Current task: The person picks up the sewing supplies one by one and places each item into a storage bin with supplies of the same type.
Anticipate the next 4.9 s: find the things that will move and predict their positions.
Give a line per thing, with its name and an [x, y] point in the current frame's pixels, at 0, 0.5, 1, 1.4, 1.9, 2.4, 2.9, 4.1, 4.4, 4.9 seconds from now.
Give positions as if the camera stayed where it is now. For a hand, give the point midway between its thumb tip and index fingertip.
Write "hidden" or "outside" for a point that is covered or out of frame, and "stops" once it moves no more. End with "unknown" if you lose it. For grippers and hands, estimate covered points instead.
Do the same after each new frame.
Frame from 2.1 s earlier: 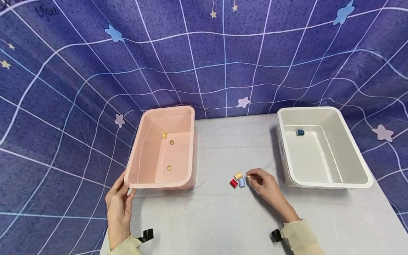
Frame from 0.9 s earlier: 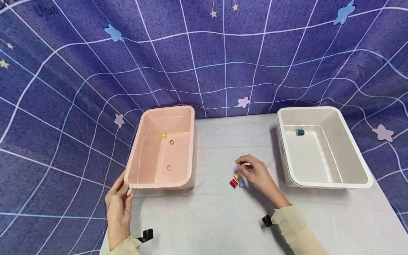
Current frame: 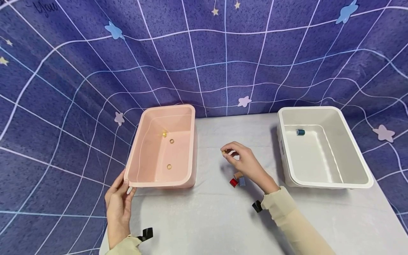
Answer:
gold thimble ring: [224, 152] [212, 145] [200, 138] [189, 133] [178, 129] [168, 129] [166, 129] [178, 165] stops
right hand: [217, 154] [206, 146] [194, 138] [183, 134] [172, 131] [163, 131] [161, 130] [159, 127] [161, 129] [163, 132]

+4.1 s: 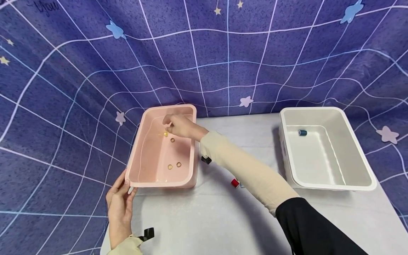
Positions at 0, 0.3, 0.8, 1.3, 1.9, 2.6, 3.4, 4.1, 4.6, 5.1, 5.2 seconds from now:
left hand: [124, 175] [125, 174] [124, 175] [124, 175] [122, 177] [121, 178] [142, 168] [177, 164] [208, 169] [223, 172] [224, 174]
right hand: [160, 127] [162, 129] [165, 132] [171, 136] [188, 144] [209, 150] [249, 150] [298, 158] [333, 164] [365, 167] [369, 169]

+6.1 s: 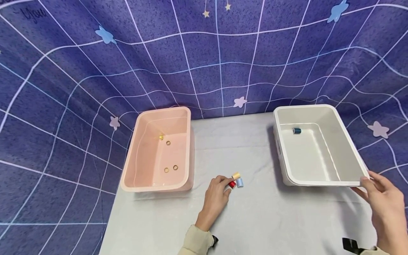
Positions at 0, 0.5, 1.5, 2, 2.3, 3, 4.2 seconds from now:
red thread spool: [232, 184] [232, 185] [237, 179] [253, 168] [264, 161] [283, 149] [310, 119]
left hand: [227, 184] [227, 184] [233, 179] [250, 168] [260, 162] [278, 149] [307, 119]

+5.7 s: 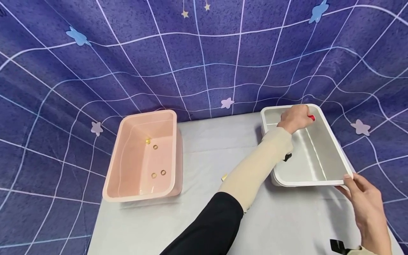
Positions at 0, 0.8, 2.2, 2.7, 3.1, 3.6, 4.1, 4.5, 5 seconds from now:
red thread spool: [311, 118] hidden hidden hidden hidden hidden hidden hidden [290, 147]
left hand: [304, 120] [299, 128] [296, 138] [299, 134] unknown

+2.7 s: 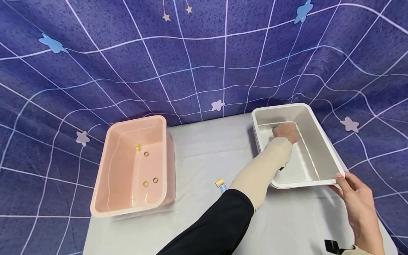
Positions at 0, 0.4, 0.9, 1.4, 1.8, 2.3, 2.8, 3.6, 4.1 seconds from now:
white plastic storage bin: [296, 147] [296, 146] [297, 147] [297, 147] [297, 146] [296, 146] [297, 147] [288, 154] [288, 154]

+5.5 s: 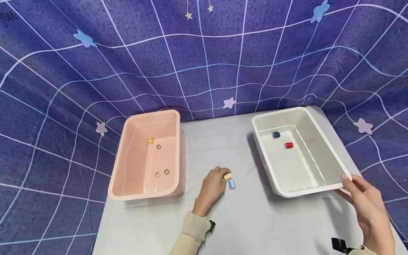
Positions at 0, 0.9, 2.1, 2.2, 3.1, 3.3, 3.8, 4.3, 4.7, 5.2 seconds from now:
yellow thread spool: [228, 176] [229, 177] [235, 164] [236, 163] [261, 146] [268, 142] [283, 132] [295, 123] [297, 123] [294, 126]
left hand: [223, 177] [225, 177] [231, 164] [233, 163] [257, 146] [264, 141] [279, 131] [291, 122] [293, 122] [289, 125]

